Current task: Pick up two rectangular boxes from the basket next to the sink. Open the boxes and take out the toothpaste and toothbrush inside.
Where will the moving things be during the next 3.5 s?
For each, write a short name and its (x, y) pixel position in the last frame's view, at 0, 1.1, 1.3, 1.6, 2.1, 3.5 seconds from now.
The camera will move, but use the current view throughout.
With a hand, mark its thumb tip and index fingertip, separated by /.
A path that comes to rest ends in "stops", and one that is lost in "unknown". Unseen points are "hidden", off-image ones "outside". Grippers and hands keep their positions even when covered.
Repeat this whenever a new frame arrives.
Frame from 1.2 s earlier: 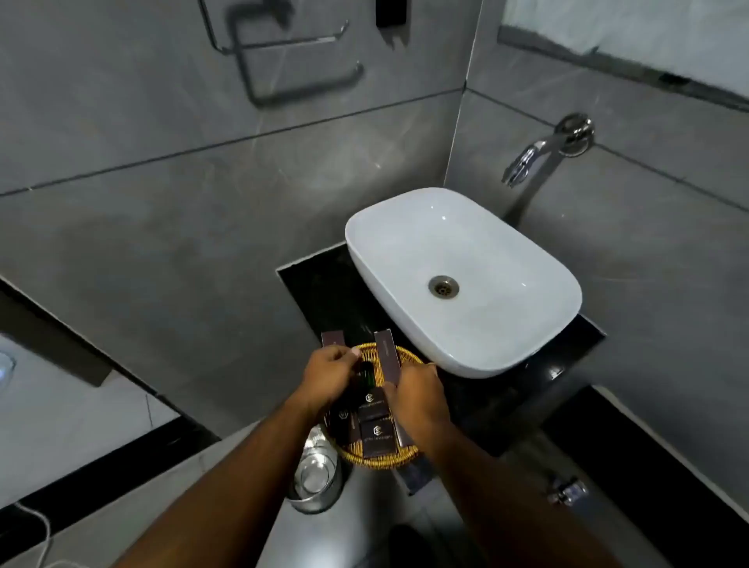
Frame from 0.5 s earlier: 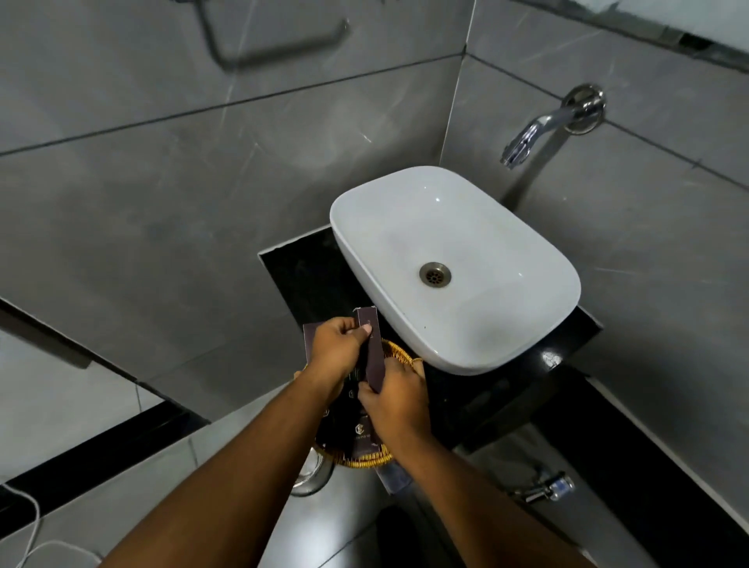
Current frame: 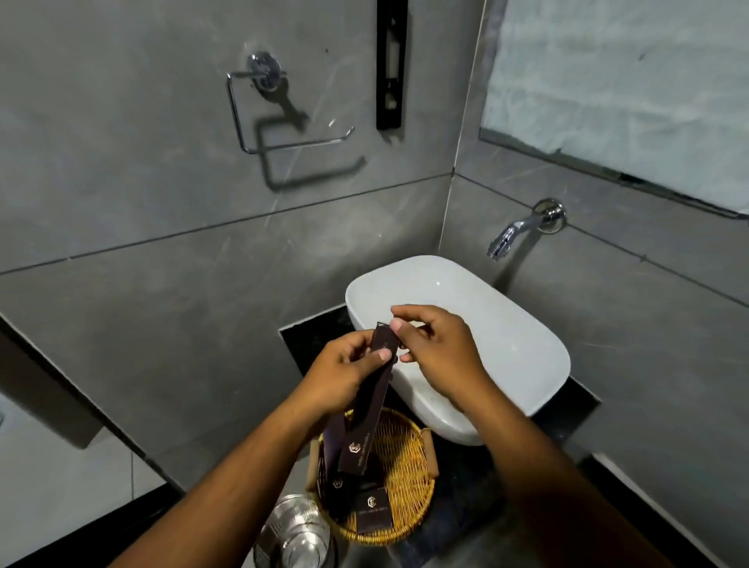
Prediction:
long dark brown box: (369, 398) (375, 371) (375, 372) (370, 366) (368, 377) (357, 315)
left hand: (386, 351)/(393, 336) (383, 388)/(387, 358) (382, 388)/(387, 358) (378, 384)/(383, 350) (370, 392)/(382, 362) (372, 310)/(370, 300)
right hand: (398, 321)/(392, 308) (401, 358)/(392, 352) (403, 357)/(393, 353) (416, 354)/(401, 346) (390, 380)/(381, 363) (411, 386)/(393, 391)

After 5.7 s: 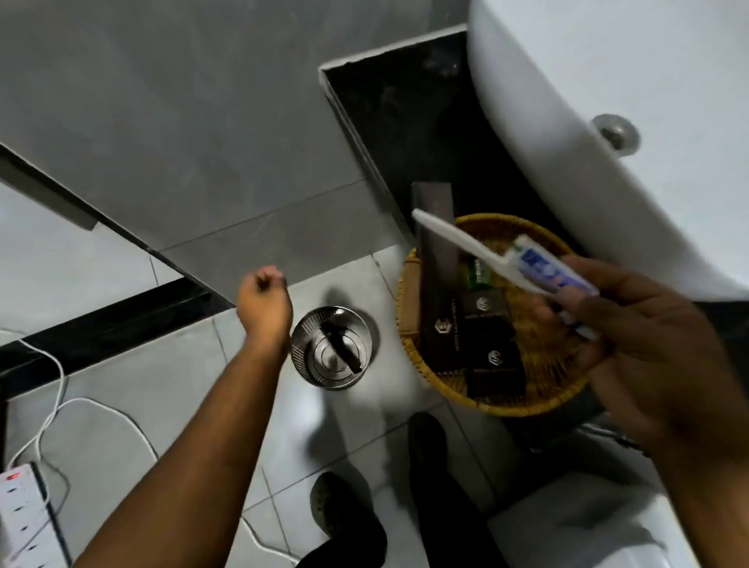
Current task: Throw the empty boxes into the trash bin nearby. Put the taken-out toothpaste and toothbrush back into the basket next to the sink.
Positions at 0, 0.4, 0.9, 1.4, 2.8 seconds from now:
small toothpaste tube with red cap: (552, 272) (629, 287) (647, 207) (496, 268) (527, 299)
white toothbrush: (503, 267) (641, 314) (654, 307) (556, 315) (552, 265)
left hand: (280, 274)/(282, 271) (607, 258)/(629, 239) (652, 260)/(649, 262) (510, 299)/(516, 305) (515, 319)/(528, 320)
right hand: (601, 294)/(590, 268) (635, 306)/(638, 278) (693, 237)/(692, 199) (541, 236)/(540, 226) (545, 310)/(545, 319)

